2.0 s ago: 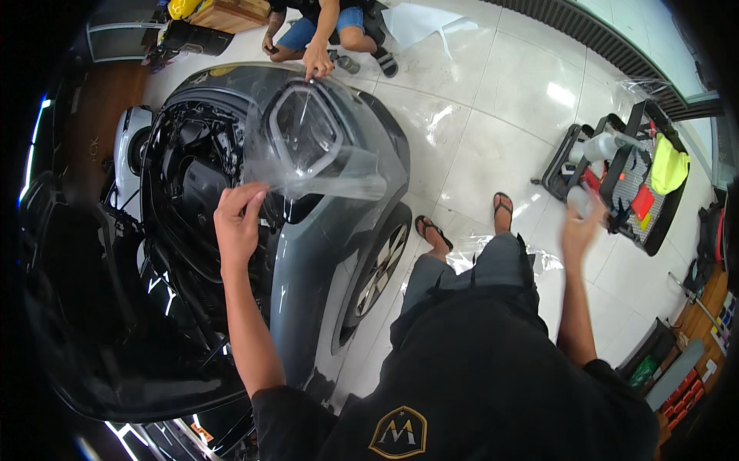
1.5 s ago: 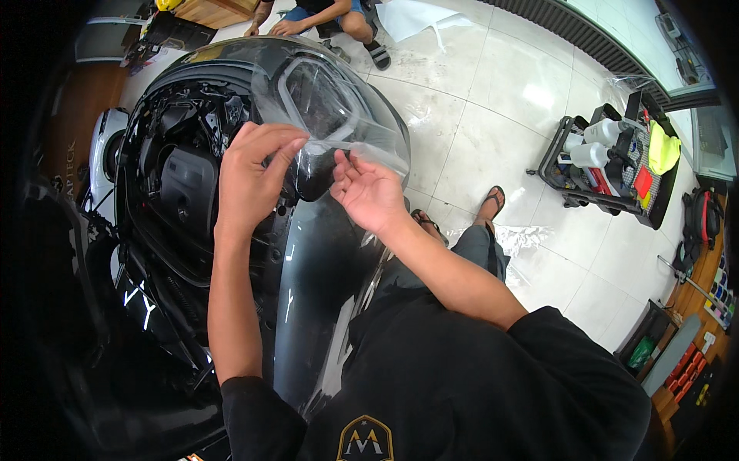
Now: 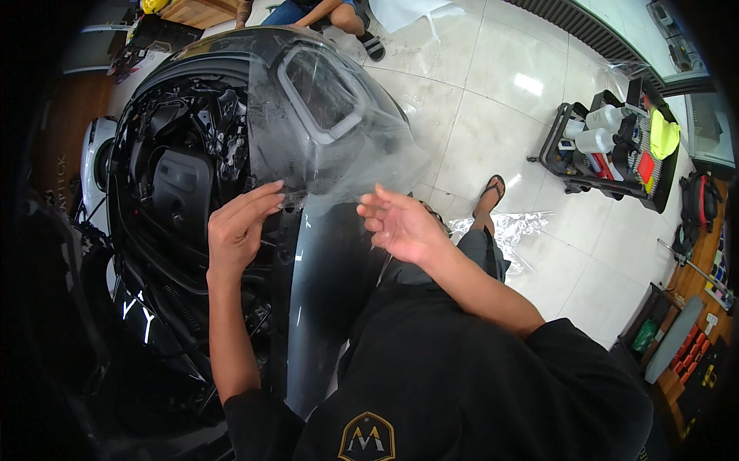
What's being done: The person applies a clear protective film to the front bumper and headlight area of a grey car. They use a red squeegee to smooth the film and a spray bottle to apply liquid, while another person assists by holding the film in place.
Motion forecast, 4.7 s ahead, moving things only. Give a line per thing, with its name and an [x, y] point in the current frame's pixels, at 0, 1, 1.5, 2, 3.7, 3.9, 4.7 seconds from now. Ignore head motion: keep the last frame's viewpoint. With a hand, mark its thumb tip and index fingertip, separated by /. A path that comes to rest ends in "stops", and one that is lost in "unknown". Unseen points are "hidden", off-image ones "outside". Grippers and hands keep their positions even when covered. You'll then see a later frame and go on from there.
clear protective film: [329, 133] [334, 139] [331, 128] [298, 126] [303, 143] [308, 124] [320, 121]
spray bottle with grey trigger: [607, 119] [607, 119] [607, 119] [607, 119] [605, 114] [602, 122] [561, 39]
left hand: [270, 207]/[277, 196] [253, 210]/[250, 205] [265, 209]/[267, 214] [246, 228]/[247, 223] [245, 224]/[246, 223] [255, 217]/[254, 214] [274, 203]/[276, 205]
right hand: [378, 188]/[368, 200] [436, 186]/[432, 187] [543, 178]/[537, 178] [628, 159]/[623, 160] [612, 107]/[614, 116] [605, 114]/[609, 113] outside

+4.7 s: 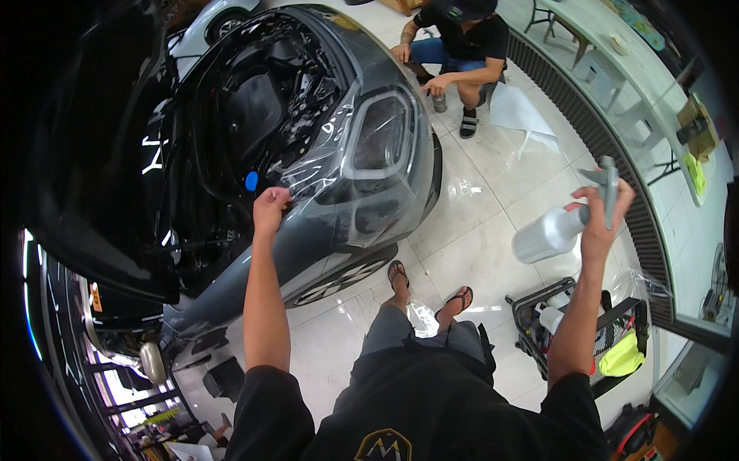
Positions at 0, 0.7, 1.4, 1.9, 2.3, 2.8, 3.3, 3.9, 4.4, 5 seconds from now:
clear protective film: [358, 161] [373, 152] [380, 156] [374, 156] [367, 157] [350, 150] [350, 155] [354, 153] [359, 153] [367, 149]
spray bottle with grey trigger: [560, 227] [429, 298] [588, 315] stops
red squeegee: [587, 372] [587, 372] [587, 372] [592, 369] [459, 226] [322, 191] [308, 202] [314, 184] [341, 168] [311, 194]
left hand: [286, 191]/[287, 193] [286, 182]/[289, 184] [274, 175]/[274, 171] [277, 183]/[279, 188] [286, 183]/[286, 189] [289, 184]/[293, 190] [288, 183]/[292, 188] [286, 180]/[291, 184] [273, 175]/[284, 179] [265, 176]/[276, 178]
right hand: [595, 189]/[605, 174] [414, 278]/[402, 242] [599, 315]/[599, 341] [592, 363]/[598, 375] [459, 243]/[459, 230] [344, 203]/[341, 189] [328, 210]/[323, 200] [336, 192]/[331, 179] [346, 187]/[344, 177] [323, 202]/[321, 189]

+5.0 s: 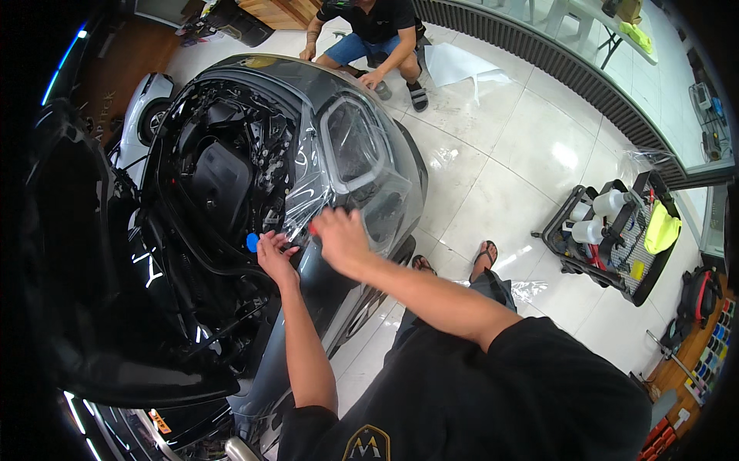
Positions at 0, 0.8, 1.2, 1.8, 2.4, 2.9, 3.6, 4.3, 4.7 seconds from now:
red squeegee: [315, 228] [339, 250] [349, 224] [337, 218] [349, 228] [389, 195] [381, 204] [551, 428] [558, 382]
left hand: [261, 235]/[272, 231] [256, 239]/[265, 235] [258, 242]/[266, 237] [259, 242]/[266, 237] [260, 241]/[266, 235] [260, 241]/[267, 234] [261, 239]/[266, 231] [282, 247]/[276, 241] [426, 236]/[418, 225]
right hand: [329, 231]/[321, 220] [352, 240]/[338, 232] [351, 234]/[338, 222] [349, 217]/[337, 214] [361, 224]/[348, 220] [388, 198]/[375, 199] [386, 203]/[374, 202] [650, 333]/[650, 313] [630, 244]/[635, 243]

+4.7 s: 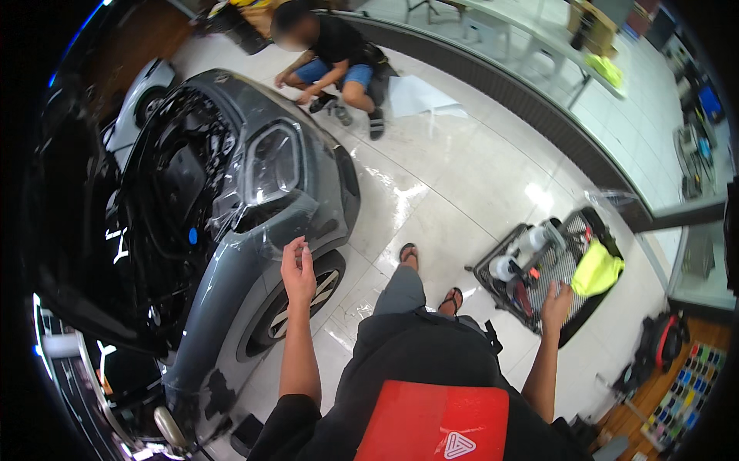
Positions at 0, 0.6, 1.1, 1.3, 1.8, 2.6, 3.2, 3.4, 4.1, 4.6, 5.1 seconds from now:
clear protective film: [268, 179] [268, 179] [268, 179] [268, 179] [268, 179] [295, 192] [287, 153] [288, 158] [286, 170] stops
black rolling tool cart: [548, 271] [559, 266] [533, 229] stops
left hand: [306, 249]/[302, 238] [264, 159]/[262, 155] [288, 120]/[287, 116] [316, 124]/[312, 122] [371, 134]/[366, 137] [354, 131]/[354, 137] [356, 141]/[356, 135] [356, 137]/[356, 130] [341, 142]/[340, 136] stops
right hand: [552, 283]/[562, 283] [583, 223]/[587, 237] [540, 225]/[547, 234] [538, 180]/[547, 186] [286, 107]/[274, 104] [295, 101]/[293, 100] [273, 79]/[281, 76] [275, 78]/[283, 74] [270, 92]/[274, 86] stops

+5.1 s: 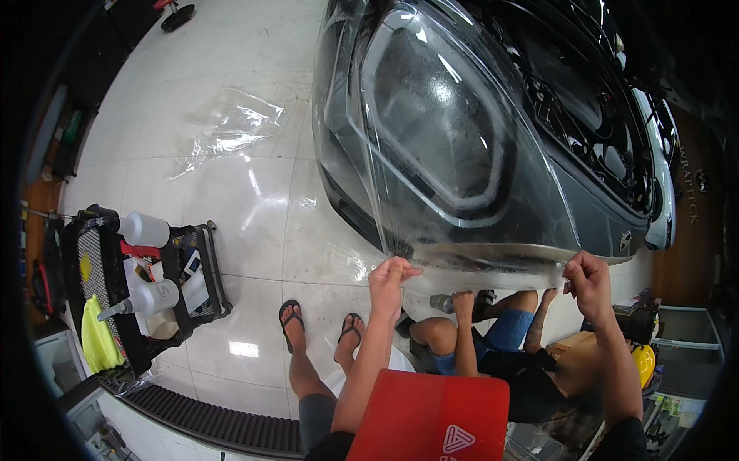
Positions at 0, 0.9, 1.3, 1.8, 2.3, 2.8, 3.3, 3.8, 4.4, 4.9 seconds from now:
clear protective film: [445, 150] [452, 144] [446, 150] [440, 140] [430, 130] [442, 117] [442, 117] [442, 117] [426, 95] [412, 18]
spray bottle with black trigger: [143, 229] [143, 229] [143, 229] [143, 229] [143, 229] [143, 229] [109, 228] [197, 168] [197, 116] [161, 99]
black rolling tool cart: [133, 294] [133, 294] [133, 294] [133, 294] [133, 294] [133, 284] [120, 291] [134, 233] [120, 254] [110, 271]
left hand: [400, 258]/[408, 265] [394, 274]/[406, 281] [390, 277]/[402, 286] [407, 253]/[417, 261] [302, 324]/[294, 314] [155, 358]/[151, 361] [124, 366]/[117, 355] [126, 166]/[127, 167] [331, 75]/[324, 74] [297, 35]/[289, 35]
right hand: [568, 261]/[569, 277] [579, 262]/[578, 265] [576, 259]/[576, 265] [561, 233]/[562, 238] [571, 261]/[570, 262] [153, 301]/[140, 274] [99, 232]/[106, 219] [198, 130]/[220, 117] [217, 125]/[239, 133] [176, 106]/[191, 113]

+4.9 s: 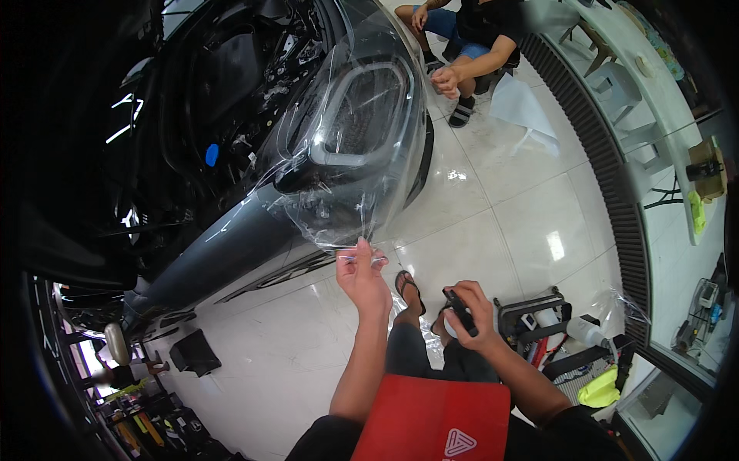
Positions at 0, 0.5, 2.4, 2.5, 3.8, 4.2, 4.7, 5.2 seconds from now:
clear protective film: [352, 138] [362, 166] [369, 167] [365, 167] [340, 149] [327, 128] stops
spray bottle with black trigger: [457, 317] [375, 272] [386, 278] [389, 280] [521, 371] stops
left hand: [359, 244]/[361, 251] [346, 248]/[357, 252] [369, 285]/[373, 283] [369, 284]/[373, 282] [381, 266]/[391, 269] [281, 177]/[309, 168] [230, 126]/[238, 134] [231, 140]/[233, 146]
right hand: [450, 310]/[452, 289] [363, 269]/[366, 244] [371, 278]/[377, 238] [376, 277]/[381, 241] [427, 261]/[408, 258] [430, 242]/[422, 246] [385, 258]/[389, 258] [341, 245]/[342, 249]

